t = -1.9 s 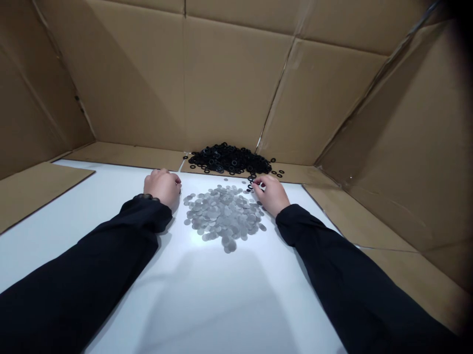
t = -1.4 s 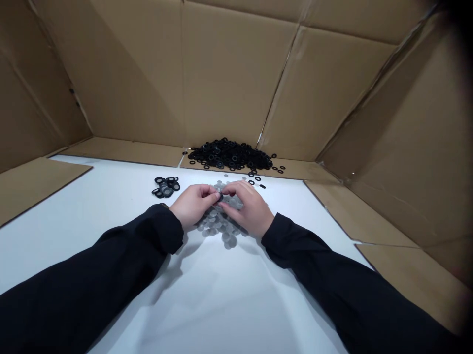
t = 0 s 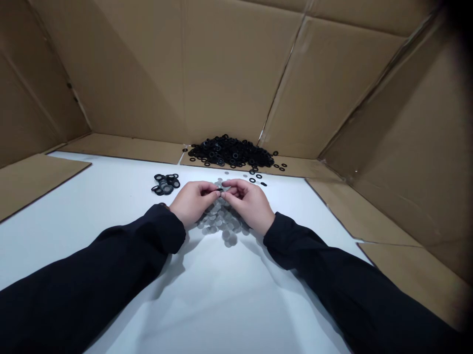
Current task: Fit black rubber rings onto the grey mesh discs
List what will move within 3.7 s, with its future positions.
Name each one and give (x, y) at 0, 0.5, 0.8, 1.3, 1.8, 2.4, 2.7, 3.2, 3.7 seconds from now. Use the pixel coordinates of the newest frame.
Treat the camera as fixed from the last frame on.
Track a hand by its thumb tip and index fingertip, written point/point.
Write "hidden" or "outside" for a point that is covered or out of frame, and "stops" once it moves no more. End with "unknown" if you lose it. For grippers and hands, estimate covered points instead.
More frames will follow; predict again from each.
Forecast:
left hand: (224, 193)/(220, 198) (222, 197)/(219, 201) (222, 199)/(220, 202) (223, 196)/(221, 197) (227, 198)/(225, 185) (226, 191)/(227, 183) (226, 190)/(226, 181) (228, 191)/(229, 184) (227, 192)/(228, 188)
right hand: (223, 195)/(222, 187) (222, 192)/(223, 195) (226, 193)/(226, 199) (226, 191)/(227, 196) (226, 188)/(228, 193) (223, 189)/(228, 188) (225, 193)/(227, 189) (228, 193)/(224, 187) (223, 191)/(229, 189)

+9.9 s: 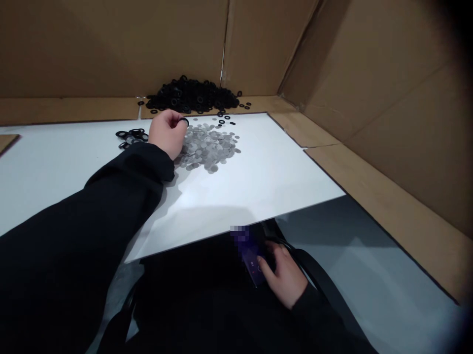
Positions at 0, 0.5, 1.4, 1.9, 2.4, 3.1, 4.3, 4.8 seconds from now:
black rubber ring: (184, 122) (183, 121) (173, 118) (175, 117) (178, 119) (181, 120) (178, 118) (177, 124)
left hand: (184, 124)/(184, 125) (183, 124)/(184, 124) (176, 119)/(177, 120) (177, 117)/(177, 119) (181, 119)/(180, 120) (182, 122)/(182, 122) (180, 117)/(180, 120) (179, 125)/(180, 126)
right hand: (262, 256)/(265, 243) (243, 259)/(258, 241) unknown

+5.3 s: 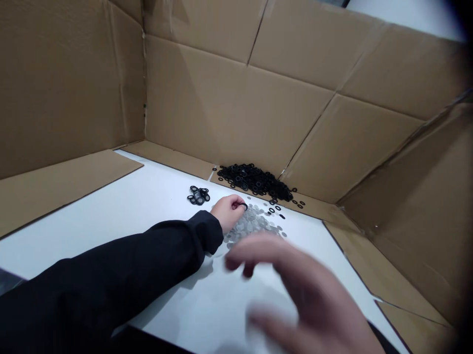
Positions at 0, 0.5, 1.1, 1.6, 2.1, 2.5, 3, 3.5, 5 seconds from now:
left hand: (245, 208)/(246, 209) (248, 210)/(247, 212) (252, 206)/(250, 210) (252, 208)/(250, 210) (254, 210)/(250, 211) stops

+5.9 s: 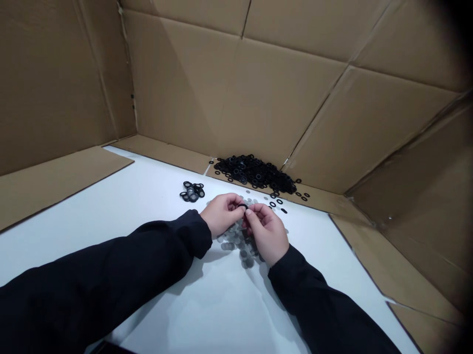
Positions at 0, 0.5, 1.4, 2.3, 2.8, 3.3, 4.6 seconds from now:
black rubber ring: (244, 207) (244, 208) (244, 209) (241, 209) (242, 209) (241, 208) (196, 184)
grey mesh disc: (244, 208) (244, 209) hidden hidden hidden hidden (196, 184)
left hand: (247, 211)/(244, 210) (247, 211)/(245, 211) (244, 214)/(246, 215) (244, 213)/(246, 214) (245, 214)/(248, 215) (244, 212)/(248, 212) (246, 225)/(242, 220)
right hand: (245, 210)/(246, 211) (246, 209)/(247, 211) (247, 206)/(248, 209) (246, 207)/(247, 210) (247, 206)/(246, 208) (247, 207)/(245, 205) (197, 184)/(194, 179)

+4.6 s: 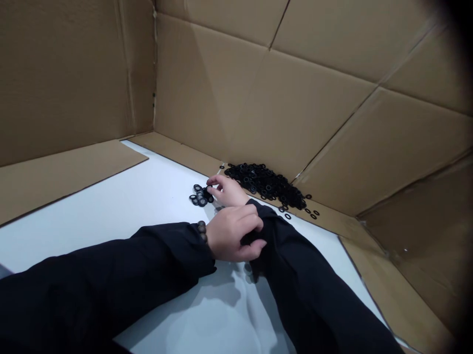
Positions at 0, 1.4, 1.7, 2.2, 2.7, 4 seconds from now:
black rubber ring: hidden (260, 195) (269, 221) (263, 226) (260, 222) (264, 226)
left hand: (262, 241)/(257, 235) (255, 225)/(258, 221) (260, 232)/(263, 220) (264, 232)/(268, 227) (260, 229)/(264, 221) (259, 228)/(269, 226)
right hand: (210, 189)/(208, 183) (260, 193)/(261, 196) (268, 225)/(267, 225) (267, 230)/(265, 230) (260, 237)/(259, 234) (265, 230)/(267, 233)

